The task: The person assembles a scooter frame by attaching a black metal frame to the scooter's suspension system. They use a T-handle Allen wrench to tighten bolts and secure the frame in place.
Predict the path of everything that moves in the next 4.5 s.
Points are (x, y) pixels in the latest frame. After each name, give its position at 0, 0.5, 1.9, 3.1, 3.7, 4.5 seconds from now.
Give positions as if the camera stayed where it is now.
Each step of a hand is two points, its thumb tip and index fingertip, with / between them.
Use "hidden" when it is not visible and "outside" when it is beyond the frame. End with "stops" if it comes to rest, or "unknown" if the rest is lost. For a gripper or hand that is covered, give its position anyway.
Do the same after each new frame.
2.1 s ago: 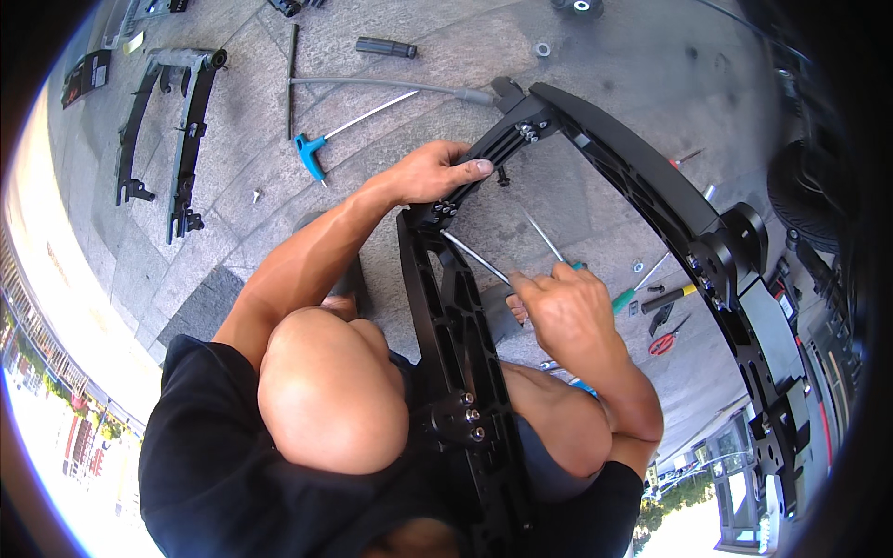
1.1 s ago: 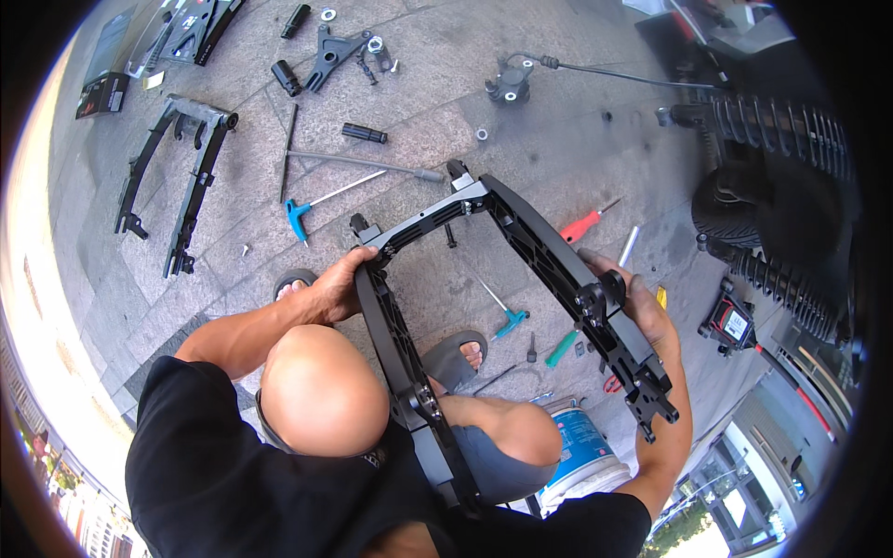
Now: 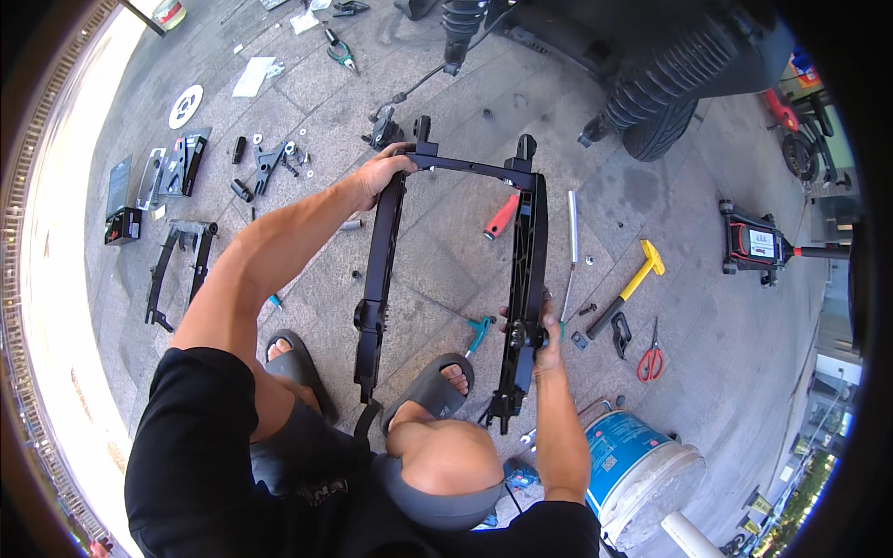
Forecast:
black U-shaped metal swingarm frame: (472, 167) (498, 139) (528, 138) (532, 137) (528, 138) (528, 146)
small dark metal bushing: (297, 155) hidden hidden (324, 183) (369, 172) (445, 139)
left hand: (415, 166)/(418, 149) (449, 122)/(448, 116) (492, 115)/(491, 114) (329, 201)/(322, 189) (376, 177)/(368, 169) (451, 128)/(451, 131)
right hand: (548, 315)/(534, 285) (512, 277)/(519, 257) (524, 247)/(536, 243) (527, 239)/(536, 233) (519, 245)/(542, 237) (522, 245)/(539, 255)

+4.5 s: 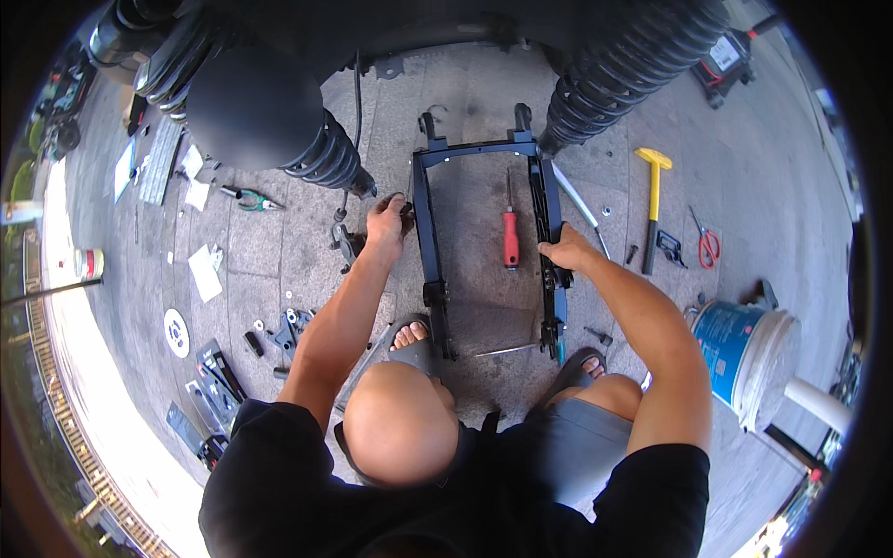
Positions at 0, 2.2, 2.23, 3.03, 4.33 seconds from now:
black U-shaped metal swingarm frame: (477, 148) (439, 97) (438, 94) (439, 76) (426, 65)
left hand: (401, 193)/(404, 194) (417, 241)/(384, 203) (416, 237)/(382, 200) (310, 163)/(314, 147) (272, 83)/(297, 79)
right hand: (541, 245)/(559, 237) (539, 206)/(536, 188) (538, 204)/(536, 186) (535, 198)/(531, 182) (523, 187)/(518, 174)

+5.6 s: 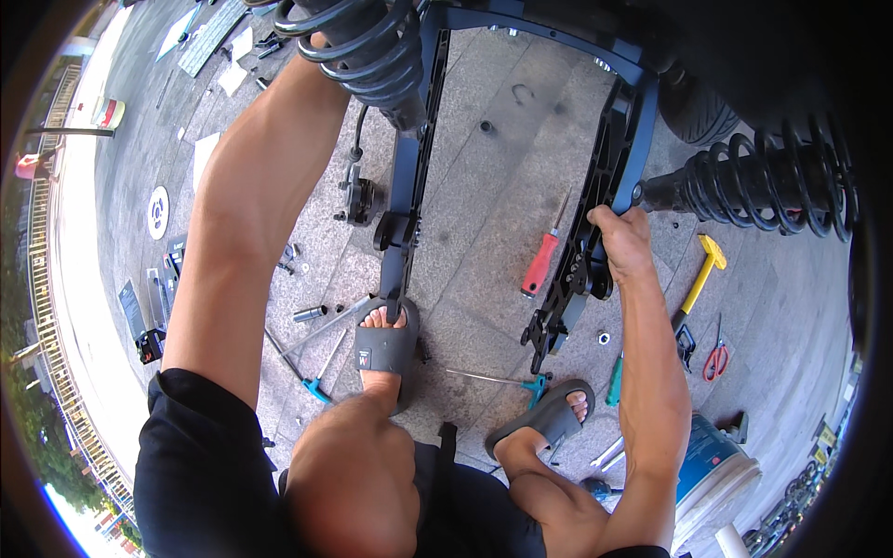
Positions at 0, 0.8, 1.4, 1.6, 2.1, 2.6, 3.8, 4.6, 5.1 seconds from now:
left hand: outside outside outside outside outside (375, 243)/(373, 214) (410, 259)/(398, 243) outside outside
right hand: (592, 213)/(592, 206) (593, 213)/(591, 219) (588, 211)/(584, 212) (584, 208)/(581, 211) (582, 202)/(579, 211) (579, 205)/(580, 212) (584, 196)/(582, 206) (583, 200)/(581, 215) (583, 204)/(580, 206)

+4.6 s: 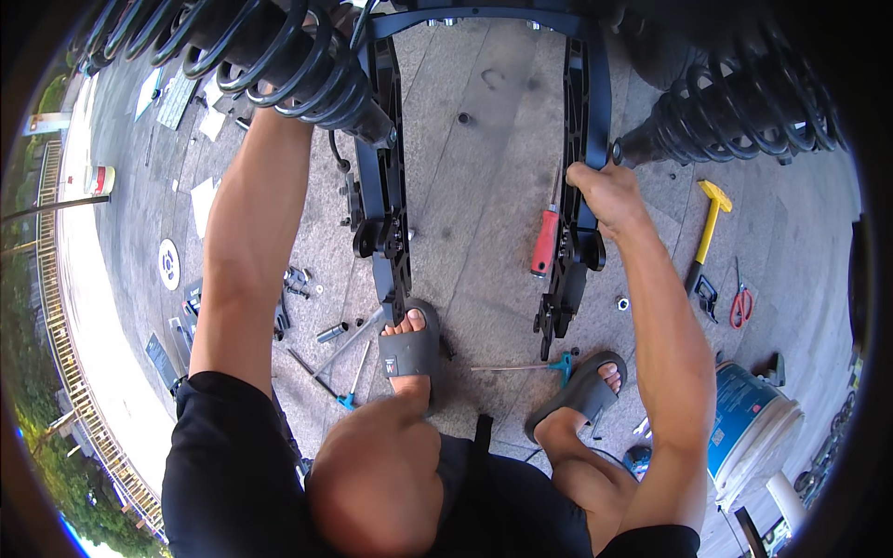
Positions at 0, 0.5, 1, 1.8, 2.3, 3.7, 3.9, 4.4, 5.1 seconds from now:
black U-shaped metal swingarm frame: (481, 13) (481, 14) (480, 14) (576, 122) (580, 182) (486, 18) (507, 18) (567, 29) (501, 19)
silver metal spacer tube: hidden hidden hidden hidden (617, 196) (605, 288) (458, 90) outside (478, 234)
left hand: (316, 23)/(330, 19) (315, 5)/(332, 2) outside (372, 234)/(380, 196) (369, 227)/(382, 199) (379, 229)/(383, 196) (382, 225)/(386, 198) (395, 234)/(390, 199) (390, 235)/(394, 204)
right hand: (570, 170)/(572, 185) (571, 175)/(569, 178) (567, 172)/(568, 186) (552, 173)/(562, 165) (616, 201)/(609, 203) (621, 345)/(617, 323) (476, 143)/(472, 149) outside/(446, 2) (462, 264)/(486, 253)

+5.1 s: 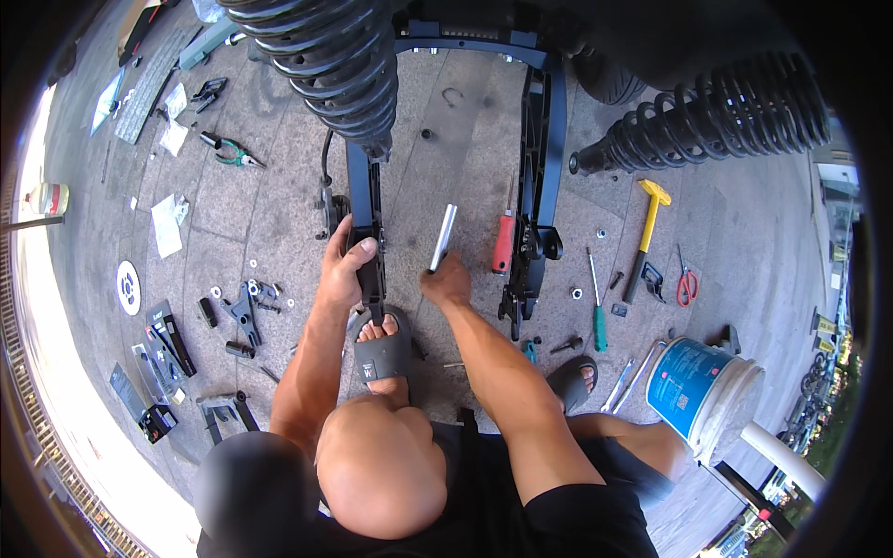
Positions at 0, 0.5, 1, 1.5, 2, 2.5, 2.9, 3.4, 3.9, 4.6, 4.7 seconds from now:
black U-shaped metal swingarm frame: (472, 45) (464, 43) (473, 44) (443, 41) (457, 43) (462, 44) (457, 44) (442, 42) stops
silver metal spacer tube: (442, 240) (400, 232) (400, 232) (400, 232) (400, 232) (388, 237) (479, 115) (495, 11) (502, 12) stops
right hand: (426, 270)/(447, 258) (504, 40)/(536, 29) (512, 32)/(554, 36) (428, 61)/(462, 34) (444, 140)/(448, 132) (381, 237)/(396, 237) (467, 116)/(472, 113) (480, 10)/(477, 12) stops

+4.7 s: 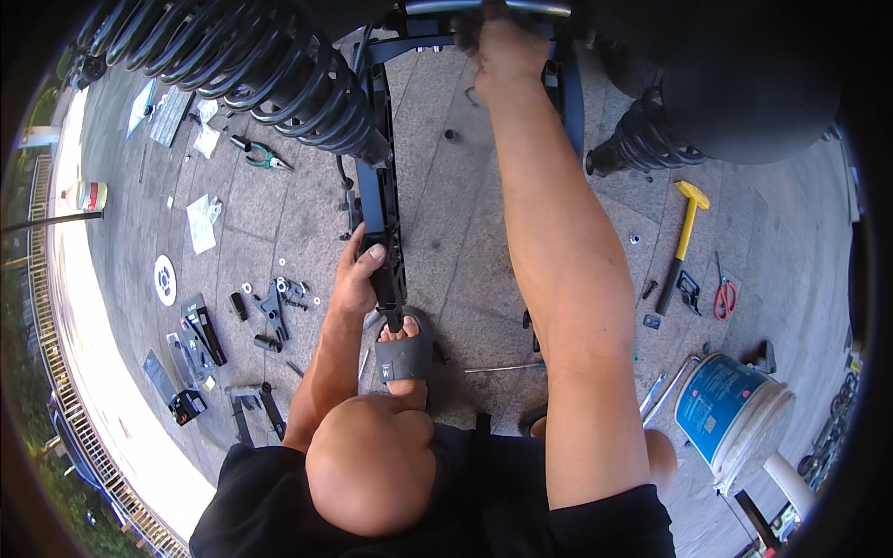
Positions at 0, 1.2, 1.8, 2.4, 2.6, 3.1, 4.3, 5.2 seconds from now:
silver metal spacer tube: (487, 6) (485, 14) (485, 14) (477, 5) (475, 4) (478, 8) (528, 18) (525, 14)
left hand: (374, 248)/(383, 224) (378, 253)/(382, 220) (378, 254)/(382, 220) (378, 252)/(382, 224) (379, 253)/(381, 223) (366, 252)/(380, 224) (347, 241)/(380, 222) (355, 243)/(385, 220)

